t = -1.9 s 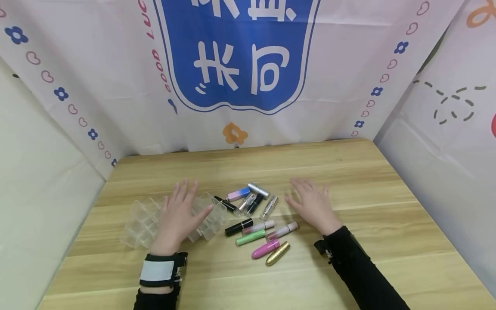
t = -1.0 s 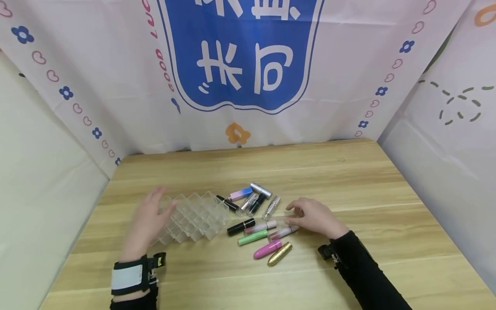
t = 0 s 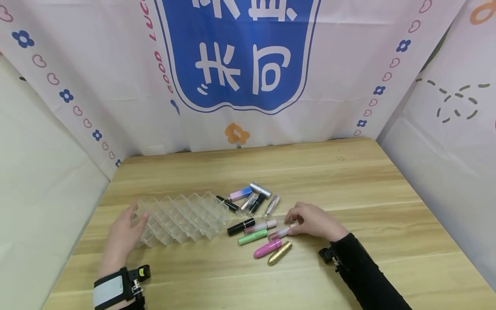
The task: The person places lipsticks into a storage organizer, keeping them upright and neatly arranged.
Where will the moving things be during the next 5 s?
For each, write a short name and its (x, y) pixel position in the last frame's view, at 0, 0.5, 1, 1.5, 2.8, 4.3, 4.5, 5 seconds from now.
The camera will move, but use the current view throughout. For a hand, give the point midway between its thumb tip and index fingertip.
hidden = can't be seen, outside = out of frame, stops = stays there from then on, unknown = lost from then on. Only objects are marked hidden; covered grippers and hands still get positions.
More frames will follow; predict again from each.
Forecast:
pale pink lip gloss tube: (284, 232) (284, 230) (284, 230) (283, 228) (271, 204) (235, 195) (233, 194) (225, 198)
right hand: (280, 228) (282, 229) (283, 228) (282, 225) (262, 201) (226, 192) (223, 191) (215, 194)

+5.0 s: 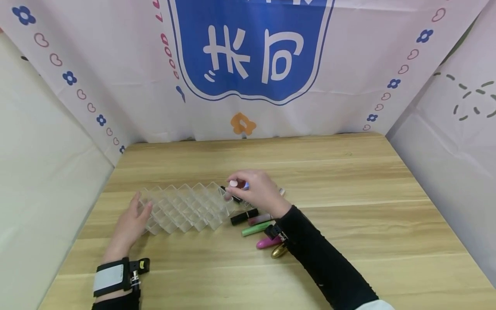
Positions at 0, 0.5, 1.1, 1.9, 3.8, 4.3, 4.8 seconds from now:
pale pink lip gloss tube: (230, 190) (229, 192) (227, 195) (225, 200) stops
right hand: (221, 186) (219, 188) (217, 191) (214, 198) (226, 194) (237, 190) (250, 187)

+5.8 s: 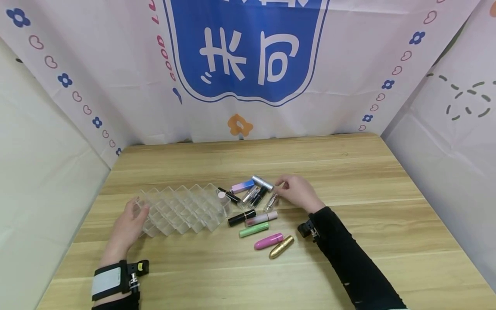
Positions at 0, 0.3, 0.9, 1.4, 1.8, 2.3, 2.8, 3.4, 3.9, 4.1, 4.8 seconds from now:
clear and silver lipstick: (272, 201) (272, 201) (272, 201) (272, 201) (271, 203) (271, 203) (270, 202) (271, 196) (270, 189) (267, 189) (254, 186)
right hand: (268, 189) (269, 191) (269, 191) (265, 191) (262, 201) (261, 207) (260, 207) (260, 201) (260, 196) (257, 194) (244, 191)

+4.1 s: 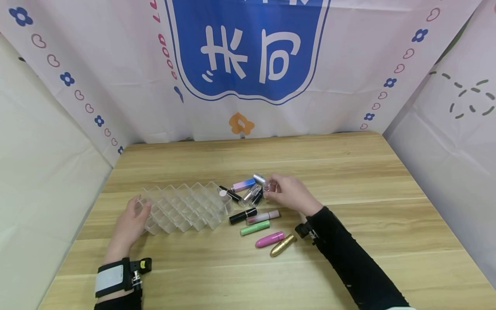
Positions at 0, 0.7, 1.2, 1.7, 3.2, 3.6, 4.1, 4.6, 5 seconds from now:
clear and silver lipstick: (268, 187) (255, 184) (243, 190) (229, 194) (218, 200) (215, 201) (214, 203) stops
right hand: (258, 192) (246, 189) (236, 193) (220, 197) (210, 202) (208, 201) (208, 203) stops

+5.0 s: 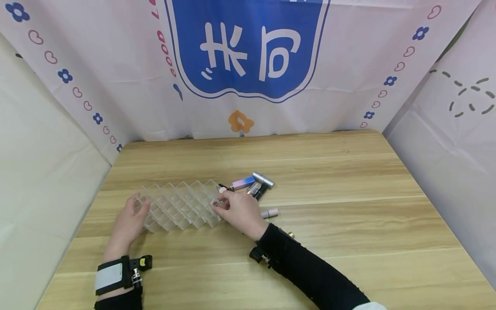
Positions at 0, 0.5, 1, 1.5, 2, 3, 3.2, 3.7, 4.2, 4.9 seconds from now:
green lipstick tube: (250, 228) (250, 228) (250, 228) (250, 228) (250, 228) (248, 228) (249, 228) (248, 228) (248, 226) (250, 217)
right hand: (208, 204) (211, 207) (220, 209) (228, 210) (233, 217) (236, 231) (238, 231) (238, 231) (238, 230) (240, 219)

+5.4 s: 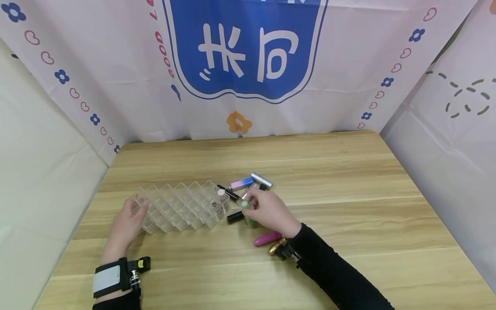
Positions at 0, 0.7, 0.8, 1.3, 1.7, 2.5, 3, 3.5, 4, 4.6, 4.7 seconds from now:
green lipstick tube: (247, 213) (231, 207) (226, 206) (215, 205) (211, 205) (209, 208) (208, 210) (207, 213) stops
right hand: (237, 209) (224, 203) (219, 202) (209, 201) (204, 201) (202, 207) (201, 209) (199, 212) stops

